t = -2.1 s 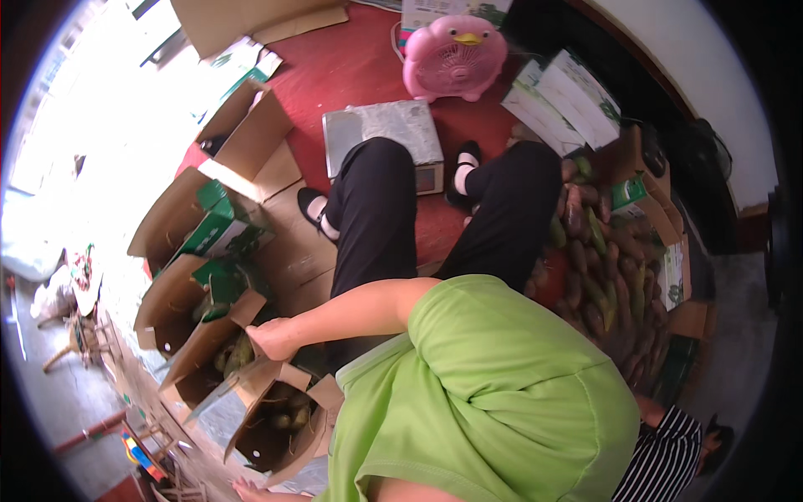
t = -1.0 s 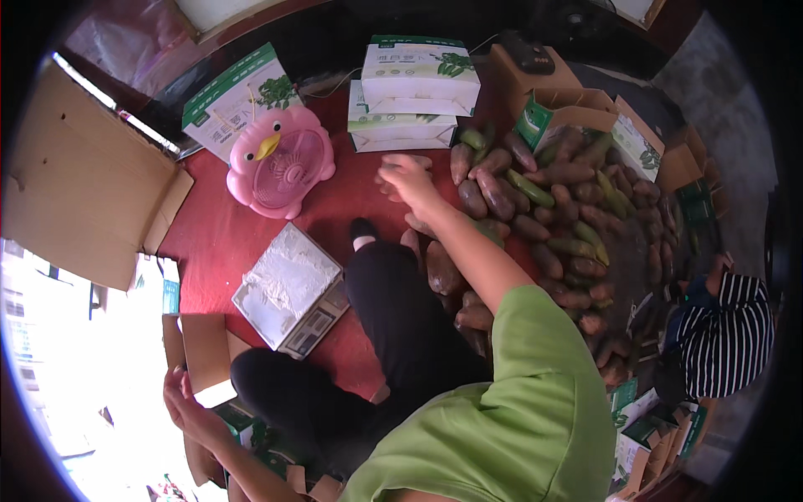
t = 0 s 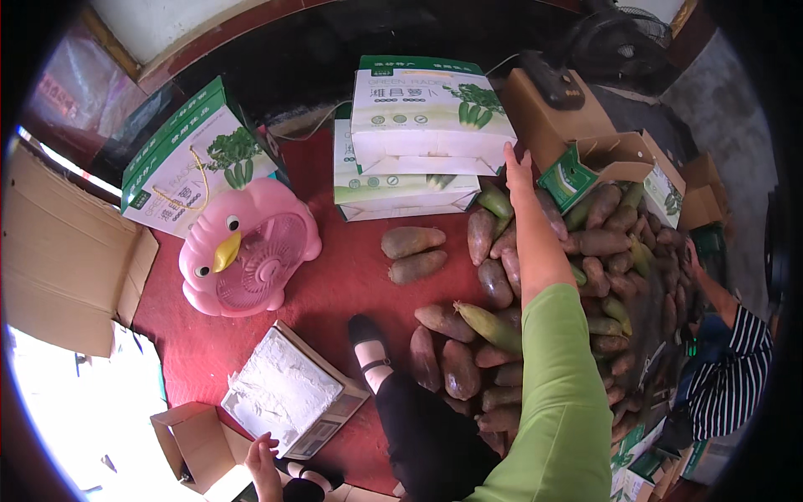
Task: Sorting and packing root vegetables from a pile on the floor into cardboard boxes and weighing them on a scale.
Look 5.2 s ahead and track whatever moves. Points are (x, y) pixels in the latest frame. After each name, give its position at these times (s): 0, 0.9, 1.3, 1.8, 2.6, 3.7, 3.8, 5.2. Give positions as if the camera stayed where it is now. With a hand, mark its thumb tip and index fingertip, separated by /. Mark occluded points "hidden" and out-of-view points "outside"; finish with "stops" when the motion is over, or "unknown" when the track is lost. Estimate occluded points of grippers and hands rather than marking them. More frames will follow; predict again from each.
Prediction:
green and white gift box with rope handles: (430, 115) (386, 133) (383, 135) (392, 138) (470, 169) (386, 325) (318, 343) (248, 448)
right hand: (505, 144)/(525, 147) (471, 165)/(471, 162) (476, 145)/(476, 142) (489, 147)/(487, 146) (565, 188)/(559, 192) (761, 318)/(760, 230) (761, 336)/(761, 222) (400, 371)/(396, 358)

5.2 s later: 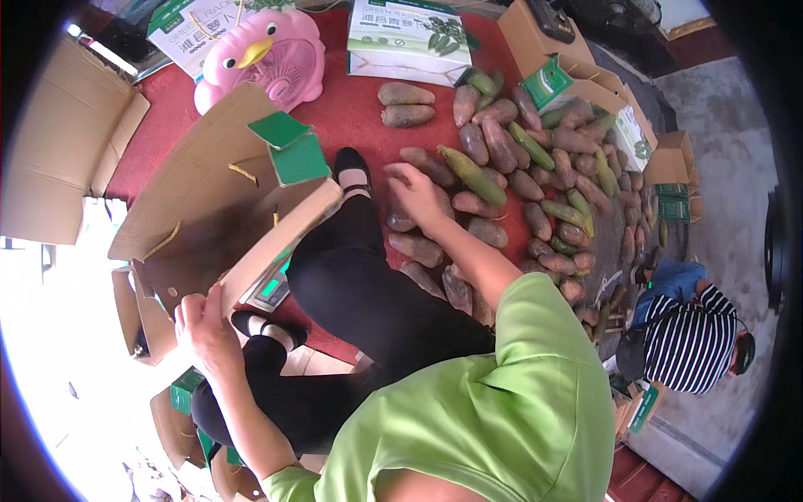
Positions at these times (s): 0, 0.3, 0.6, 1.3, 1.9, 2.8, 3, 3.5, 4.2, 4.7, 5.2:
green and white gift box with rope handles: (226, 223) (222, 234) (222, 228) (217, 235) (204, 245) (190, 268) (189, 271) (199, 263) (198, 267) (195, 259) (201, 252)
large green radish: (473, 176) (473, 176) (466, 171) (454, 166) (395, 86) (247, 243) (263, 242) hidden hidden hidden hidden
left hand: (214, 315)/(213, 291) (206, 324)/(201, 301) (210, 329)/(202, 306) (221, 332)/(217, 298) (228, 316)/(223, 291) (231, 308)/(229, 290) (234, 306)/(231, 292) (239, 306)/(234, 299) (238, 307)/(234, 300) (231, 307)/(228, 287) (231, 311)/(228, 290)
right hand: (388, 180)/(385, 167) (459, 185)/(464, 174) (478, 187)/(490, 169) (466, 187)/(474, 165) (404, 116)/(407, 76) (277, 224)/(258, 215) (280, 224)/(271, 218) (185, 281)/(166, 280) (195, 253)/(183, 244) (199, 194)/(195, 181) (267, 225)/(263, 231)

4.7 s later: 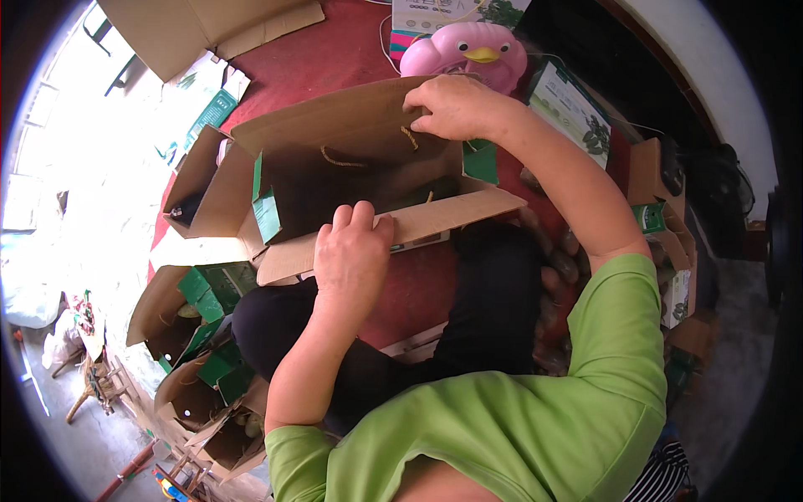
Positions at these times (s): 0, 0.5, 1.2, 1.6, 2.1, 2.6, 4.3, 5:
green and white gift box with rope handles: (370, 173) (368, 171) (367, 171) (375, 194) (369, 196) (370, 192) (374, 184) (409, 168)
left hand: (378, 238)/(387, 219) (377, 241)/(387, 221) (364, 230)/(376, 213) (372, 267)/(379, 247) (380, 269)/(384, 258) (377, 269)/(386, 239) (374, 265)/(380, 233) (358, 237)/(374, 215)
right hand: (417, 128)/(411, 114) (435, 194)/(421, 196) (420, 177)/(410, 174) (432, 197)/(421, 184) (436, 199)/(419, 187) (433, 184)/(424, 177) (416, 163)/(425, 151) (509, 131)/(503, 120)

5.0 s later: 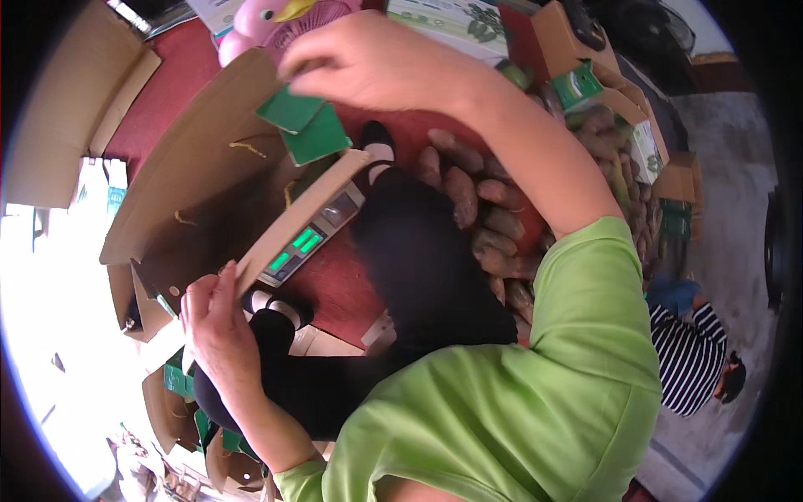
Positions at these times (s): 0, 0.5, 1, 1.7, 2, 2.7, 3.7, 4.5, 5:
green and white gift box with rope handles: (238, 195) (251, 192) (251, 201) (248, 196) (250, 196) (230, 202) (232, 179) (251, 197) (254, 196)
thick brownish radish: (497, 261) (497, 261) (497, 261) (497, 261) (493, 257) (496, 153) hidden hidden hidden
left hand: (231, 295)/(230, 267) (216, 289)/(215, 258) (206, 281)/(205, 253) (206, 277)/(204, 258) (206, 280)/(205, 261) (220, 297)/(223, 269) (227, 295)/(230, 266) (216, 296)/(218, 269) (208, 289)/(211, 271)
right hand: (305, 89)/(299, 79) (519, 217)/(518, 210) (503, 279)/(508, 266) (499, 285)/(511, 266) (486, 271)/(490, 246) (470, 179)/(495, 137) (223, 254)/(202, 232) (492, 194)/(495, 188) (485, 240)/(486, 233)

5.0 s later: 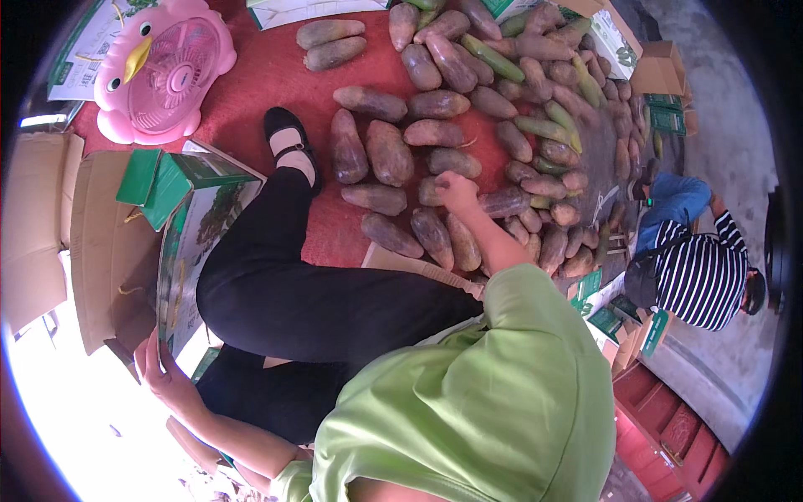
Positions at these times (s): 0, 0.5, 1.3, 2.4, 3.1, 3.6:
pinkish radish with thin root: (433, 133) (433, 133) (428, 134) (448, 125) stops
right hand: (439, 188)/(439, 180) (434, 180)/(438, 166) (429, 149)/(425, 119) (453, 174)/(460, 155) (443, 263)/(443, 253) (459, 256)/(459, 253)

